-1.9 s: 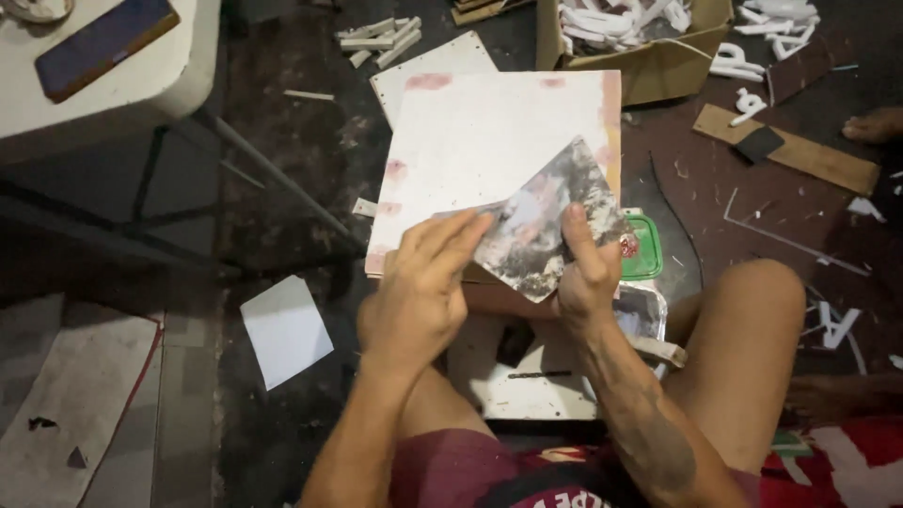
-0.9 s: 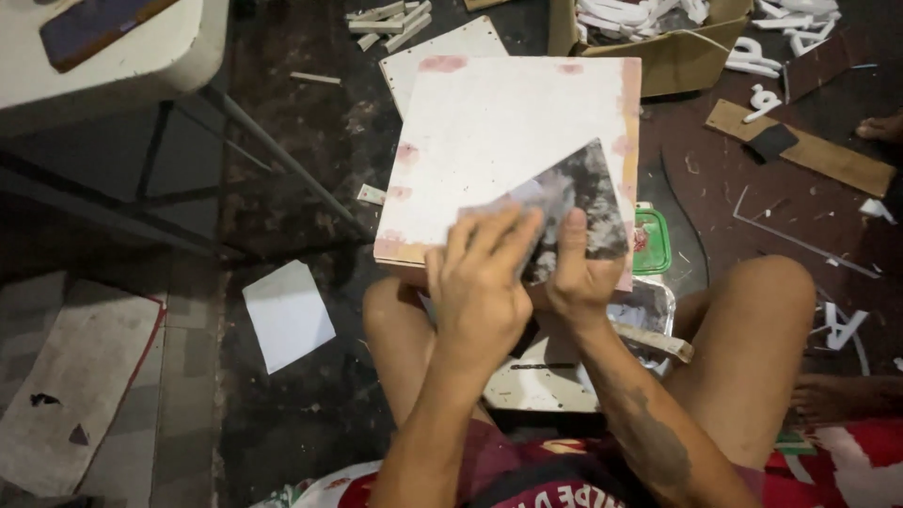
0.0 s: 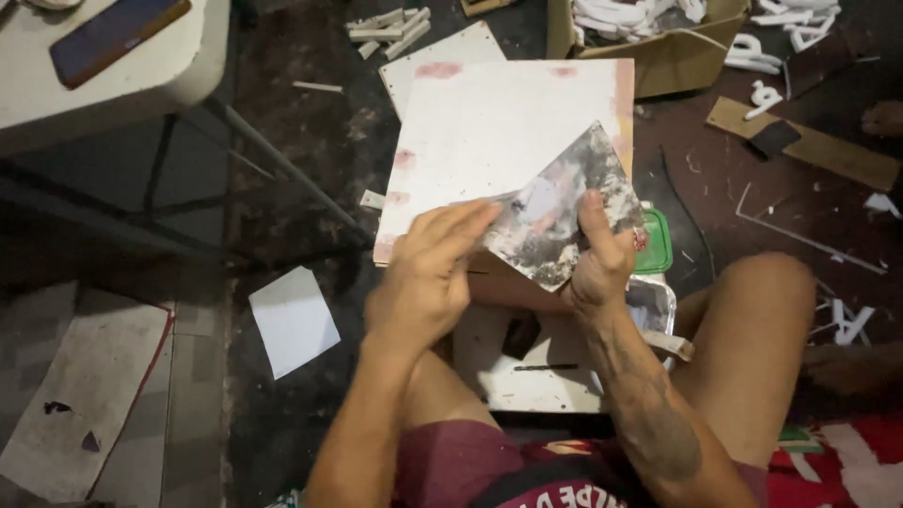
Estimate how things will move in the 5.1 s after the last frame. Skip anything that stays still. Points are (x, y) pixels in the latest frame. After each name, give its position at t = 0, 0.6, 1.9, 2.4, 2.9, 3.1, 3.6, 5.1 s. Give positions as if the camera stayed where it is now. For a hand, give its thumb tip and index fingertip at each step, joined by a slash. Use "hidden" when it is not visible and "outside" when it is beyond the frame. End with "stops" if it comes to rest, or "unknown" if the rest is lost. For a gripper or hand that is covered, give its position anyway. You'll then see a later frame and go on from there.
large mottled metal putty plate: (567, 207) (572, 183) (550, 200) (553, 202) (549, 200) (547, 202) (573, 253) (576, 239)
small gray metal scraper: (487, 209) (494, 237) (439, 219) (486, 236) (503, 239) (467, 209) (500, 253) (508, 260)
left hand: (465, 243)/(495, 208) (479, 224)/(465, 196) (444, 266)/(469, 211) (478, 280)/(518, 230) (477, 282)/(512, 225) (456, 260)/(471, 213) (457, 315)/(505, 253) (478, 318)/(517, 266)
right hand: (596, 203)/(591, 185) (585, 194)/(573, 241) (575, 207)/(565, 261) (561, 210)/(557, 198) (562, 209)/(549, 210) (568, 207)/(557, 231) (591, 256)/(574, 259) (601, 234)/(580, 208)

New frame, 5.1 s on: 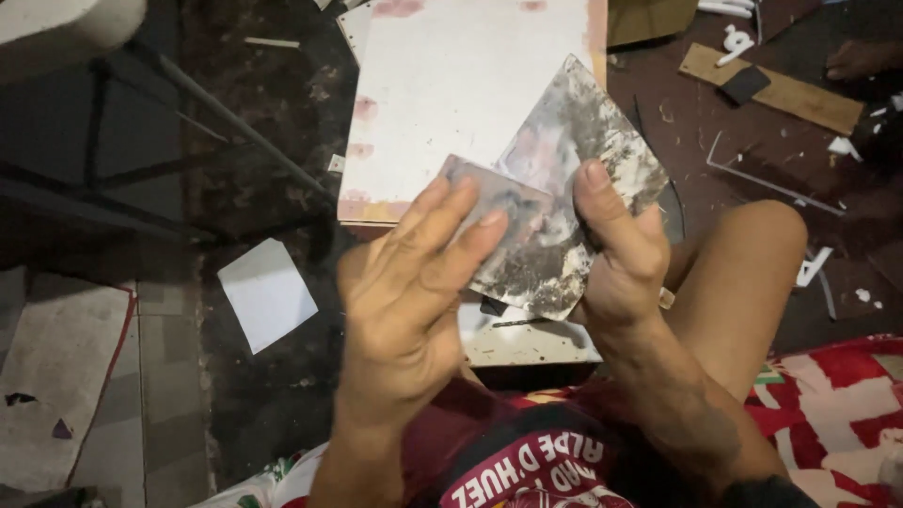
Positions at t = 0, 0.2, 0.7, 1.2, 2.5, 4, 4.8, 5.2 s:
large mottled metal putty plate: (567, 190) (608, 189) (827, 92) (844, 93) (827, 69) (839, 70) (677, 146) (650, 92)
small gray metal scraper: (491, 219) (465, 231) (631, 330) (682, 185) (637, 202) (693, 177) (610, 180) (400, 190)
left hand: (463, 285)/(500, 225) (428, 303)/(472, 232) (630, 360)/(650, 314) (682, 199)/(690, 182) (635, 212)/(637, 209) (684, 192)/(680, 177) (598, 229)/(627, 185) (395, 223)/(363, 156)
right hand: (595, 182)/(570, 155) (671, 170)/(645, 137) (872, 102)/(845, 94) outside/(896, 65) (897, 53)/(867, 44) outside/(873, 50) (712, 134)/(688, 151) (704, 102)/(657, 76)

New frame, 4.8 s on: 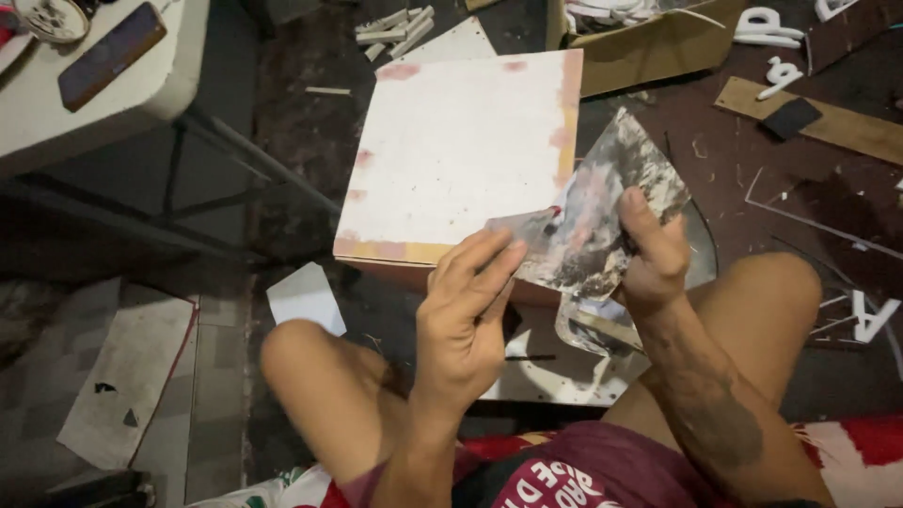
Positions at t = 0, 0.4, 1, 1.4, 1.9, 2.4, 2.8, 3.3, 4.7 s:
large mottled metal putty plate: (604, 209) (558, 169) (464, 158) (466, 173) (463, 153) (495, 149) (491, 146) (526, 182) (461, 132)
small gray metal scraper: (516, 243) (340, 249) (340, 179) (338, 174) (386, 169) (383, 166) (406, 169) (390, 162) (372, 162)
left hand: (511, 282)/(526, 248) (334, 274)/(315, 223) (314, 192)/(306, 153) (329, 219)/(320, 169) (373, 241)/(378, 183) (397, 217)/(395, 152) (403, 231)/(419, 159) (404, 218)/(400, 145) (394, 209)/(380, 150)
right hand: (634, 200)/(614, 214) (599, 180)/(566, 157) (457, 171)/(466, 201) (497, 146)/(484, 163) (481, 140)/(475, 114) (495, 163)/(484, 170) (495, 154)/(481, 170) (512, 208)/(526, 221) (458, 140)/(452, 159)

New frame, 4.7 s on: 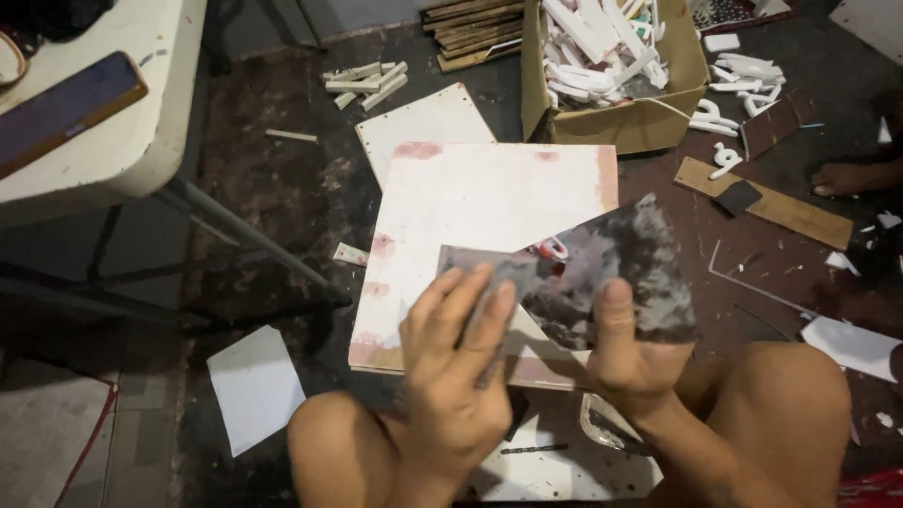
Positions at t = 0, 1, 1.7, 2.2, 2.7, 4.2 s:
large mottled metal putty plate: (610, 275) (600, 279) (566, 288) (576, 292) (598, 292) (638, 291)
small gray metal scraper: (483, 289) (511, 287) (462, 326) (461, 319) (508, 322) (483, 296)
left hand: (498, 341)/(511, 287) (505, 342)/(537, 281) (473, 344)/(469, 297) (472, 353)/(434, 300) (501, 353)/(509, 310) (471, 340)/(499, 297)
right hand: (607, 285)/(595, 304) (595, 292)/(590, 318) (594, 286)/(567, 271) (594, 284)/(574, 283) (614, 293)/(603, 284) (661, 296)/(658, 287)

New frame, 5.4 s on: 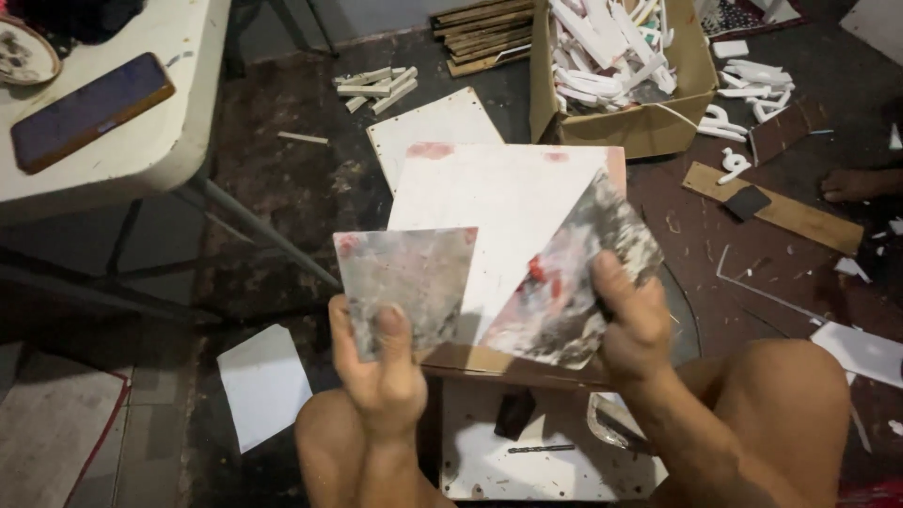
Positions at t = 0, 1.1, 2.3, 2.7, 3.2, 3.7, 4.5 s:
large mottled metal putty plate: (576, 275) (590, 255) (573, 288) (588, 269) (581, 268) (568, 272) (570, 281)
small gray metal scraper: (406, 289) (479, 333) (504, 291) (466, 289) (487, 287) (484, 283) (463, 288)
left hand: (391, 317)/(393, 301) (455, 335)/(442, 278) (488, 351)/(510, 303) (481, 331)/(496, 284) (488, 333)/(512, 282) (473, 336)/(501, 286) (482, 329)/(490, 280)
right hand: (603, 264)/(585, 270) (620, 275)/(569, 266) (598, 273)/(582, 278) (600, 278)/(577, 300) (581, 281)/(568, 323) (573, 280)/(564, 292) (575, 288)/(559, 303)

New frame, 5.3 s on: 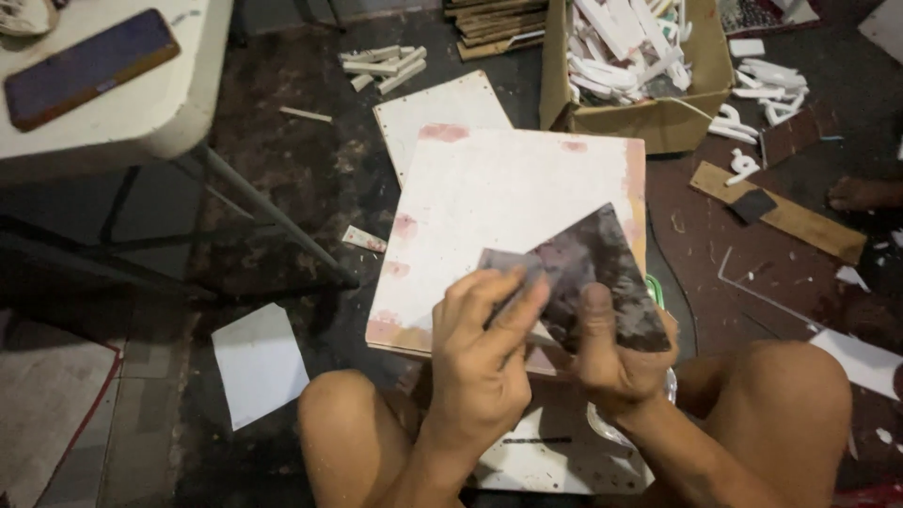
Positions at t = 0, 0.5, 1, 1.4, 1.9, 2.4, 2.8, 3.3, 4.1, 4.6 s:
large mottled metal putty plate: (590, 279) (577, 288) (653, 255) (586, 281) (579, 283) (596, 281) (604, 279) (548, 381) (601, 226) (594, 249)
small gray metal scraper: (508, 282) (509, 281) (462, 282) (459, 305) (452, 308) (482, 312) (486, 334) (432, 320) (495, 318) (488, 289)
left hand: (522, 329)/(548, 280) (502, 327)/(513, 290) (458, 308)/(462, 259) (444, 343)/(415, 286) (443, 362)/(416, 302) (487, 344)/(491, 284) (514, 351)/(526, 306) (385, 274)/(421, 264) (475, 321)/(448, 249) (466, 287)/(451, 238)
right hand: (588, 291)/(576, 304) (603, 278)/(597, 304) (693, 251)/(676, 256) (610, 274)/(601, 304) (606, 272)/(586, 299) (613, 273)/(608, 312) (622, 275)/(620, 305) (585, 372)/(556, 348) (665, 242)/(579, 265) (588, 270)/(576, 279)

